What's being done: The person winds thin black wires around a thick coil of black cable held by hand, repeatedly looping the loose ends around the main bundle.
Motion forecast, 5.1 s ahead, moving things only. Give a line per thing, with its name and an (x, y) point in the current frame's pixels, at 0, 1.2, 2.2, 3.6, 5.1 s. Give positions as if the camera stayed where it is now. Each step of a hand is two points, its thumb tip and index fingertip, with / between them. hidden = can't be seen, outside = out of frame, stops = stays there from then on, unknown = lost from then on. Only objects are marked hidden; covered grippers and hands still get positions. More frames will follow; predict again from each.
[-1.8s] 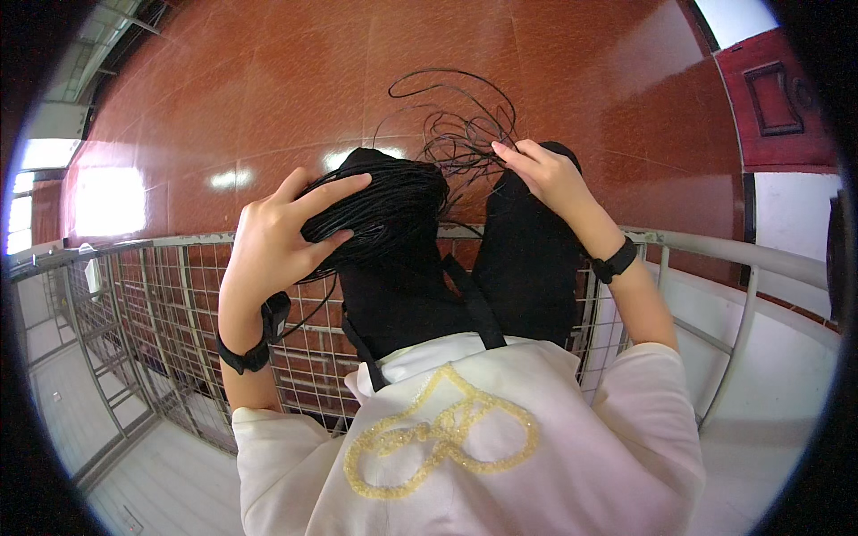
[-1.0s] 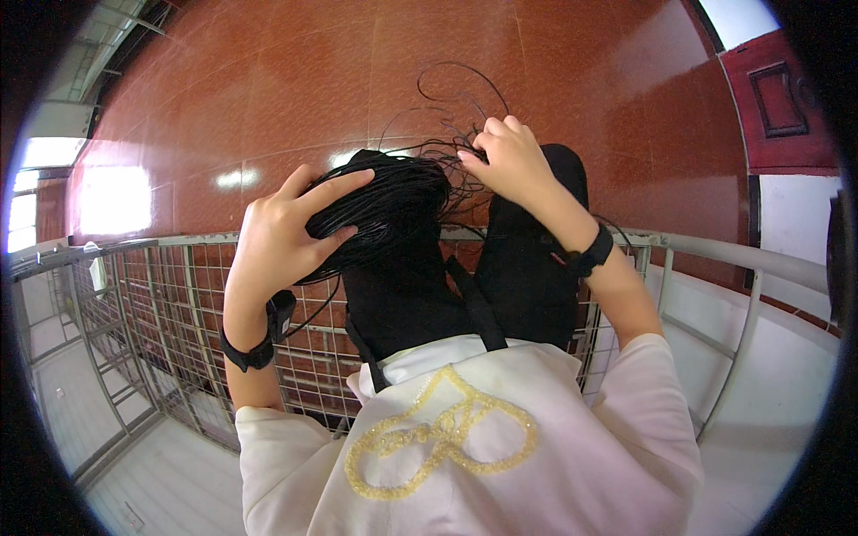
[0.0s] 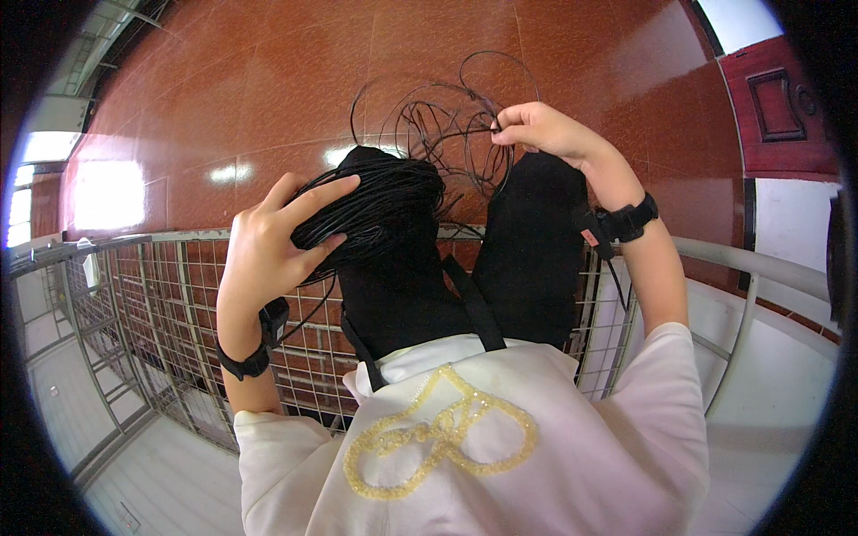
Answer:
coil of thin black cable: (369, 212) (362, 213) (365, 213) (359, 210) (351, 210)
left hand: (339, 241)/(351, 179) (326, 241)/(336, 178) (329, 240)/(344, 176) (318, 235)/(331, 174) (318, 230)/(329, 169)
right hand: (490, 137)/(498, 144) (493, 97)/(503, 104) (501, 136)/(512, 131) (505, 118)/(486, 106) (497, 140)/(487, 116)

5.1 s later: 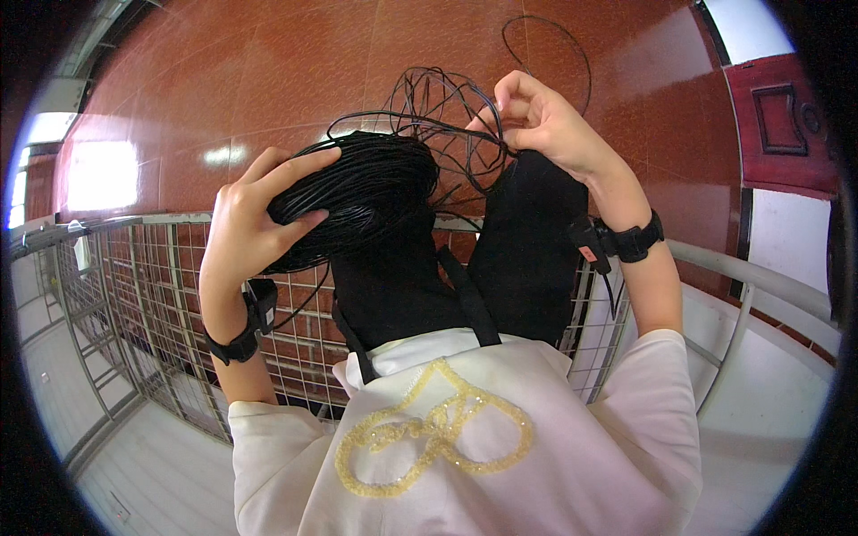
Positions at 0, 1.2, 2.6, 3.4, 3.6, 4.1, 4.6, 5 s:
coil of thin black cable: (351, 197) (367, 199) (370, 195) (397, 191) (400, 192) (375, 204) (377, 199) (377, 196)
left hand: (315, 217)/(330, 153) (330, 227)/(351, 161) (368, 220)/(377, 177) (382, 224)/(411, 171) (383, 225)/(412, 172) (375, 225)/(381, 183) (388, 223)/(357, 166) (394, 224)/(363, 159)
right hand: (505, 132)/(497, 107) (498, 176)/(476, 165) (383, 230)/(346, 150) (485, 95)/(434, 85) (454, 192)/(409, 120) (386, 242)/(355, 159) (393, 205)/(381, 165) (397, 200)/(385, 171)

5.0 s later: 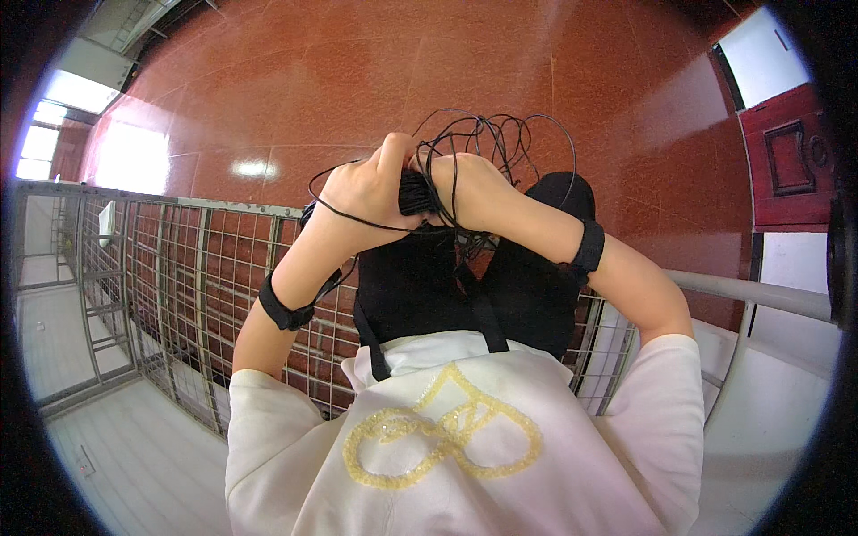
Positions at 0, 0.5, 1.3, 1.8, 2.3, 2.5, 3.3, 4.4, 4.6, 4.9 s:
coil of thin black cable: (413, 192) (379, 206) (378, 207) (385, 206) (395, 211) (396, 200) (429, 195) (408, 209) (402, 204) (395, 205)
left hand: (424, 214)/(407, 154) (330, 221)/(314, 188) (326, 258)/(323, 254) (325, 244)/(325, 242) (372, 265)/(375, 253) (396, 281)/(381, 250) (433, 266)/(414, 244) (399, 195)/(418, 182) (407, 217)/(427, 207) (400, 237)/(401, 211)
right hand: (428, 200)/(421, 175) (433, 211)/(425, 172) (435, 206)/(430, 170) (444, 208)/(440, 173) (453, 211)/(449, 173) (453, 206)/(450, 169) (485, 212)/(484, 172) (425, 236)/(426, 176) (425, 226)/(420, 187) (422, 226)/(420, 181)

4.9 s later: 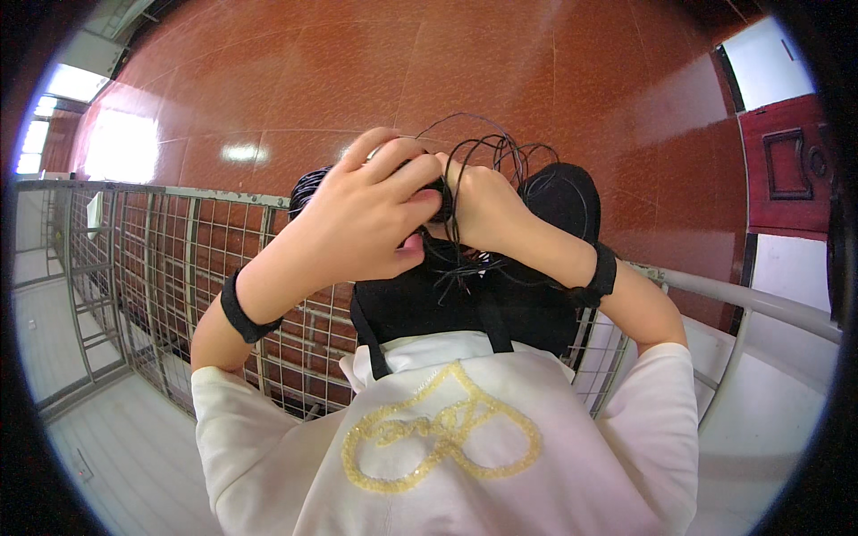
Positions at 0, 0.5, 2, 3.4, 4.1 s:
left hand: (410, 238)/(412, 210) (322, 247)/(310, 237) (419, 207)/(445, 175) (364, 243)/(362, 233) (469, 276)/(468, 239)
right hand: (429, 223)/(428, 175) (457, 234)/(464, 190) (434, 214)/(433, 159) (467, 215)/(480, 176) (455, 206)/(466, 164)

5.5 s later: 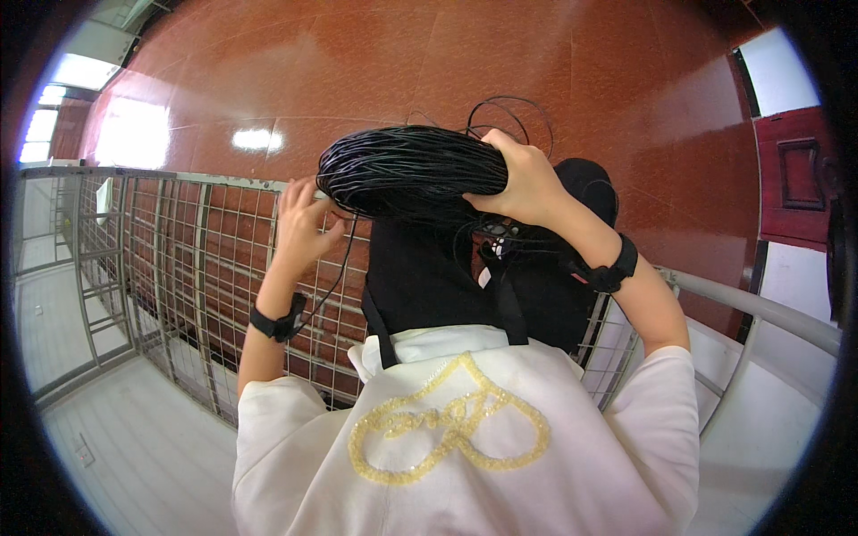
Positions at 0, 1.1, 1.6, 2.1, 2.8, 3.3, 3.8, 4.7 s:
coil of thin black cable: (413, 173) (401, 205) (423, 175) (415, 165) (412, 169) (393, 164) (383, 166) (394, 164)
left hand: (340, 223)/(335, 210) (442, 336)/(462, 280) (405, 203)/(404, 132) (395, 181)/(374, 145) (384, 187)/(364, 148) (366, 174)/(347, 131) (351, 179)/(334, 140) (359, 184)/(336, 146)
right hand: (468, 196)/(476, 156) (457, 210)/(447, 167) (434, 191)/(414, 143) (567, 155)/(596, 113) (565, 135)/(571, 90) (567, 114)/(568, 119) (623, 128)/(610, 138) (451, 104)/(446, 91)

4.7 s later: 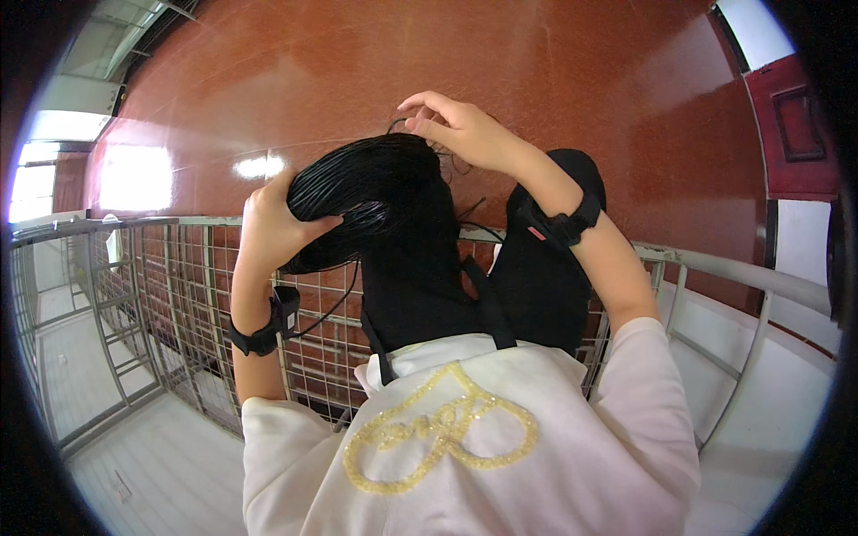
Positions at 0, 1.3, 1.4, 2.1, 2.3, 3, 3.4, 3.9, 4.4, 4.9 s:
coil of thin black cable: (362, 196) (369, 197) (369, 197) (376, 206) (363, 215) (370, 219) (365, 188) (360, 184) (376, 197) (372, 207)
left hand: (333, 219)/(307, 186) (339, 224)/(315, 193) (340, 224)/(315, 194) (354, 235)/(337, 182) (359, 224)/(345, 174) (333, 232)/(301, 215) (329, 221)/(305, 192) (350, 219)/(357, 151) (343, 238)/(327, 202) (336, 257)/(340, 204)
right hand: (406, 127)/(404, 111) (418, 210)/(417, 138) (417, 213)/(416, 138) (413, 215)/(416, 168) (379, 222)/(375, 178) (417, 245)/(419, 179) (423, 186)/(430, 148) (390, 190)/(385, 155) (415, 213)/(400, 148) (443, 209)/(434, 173)

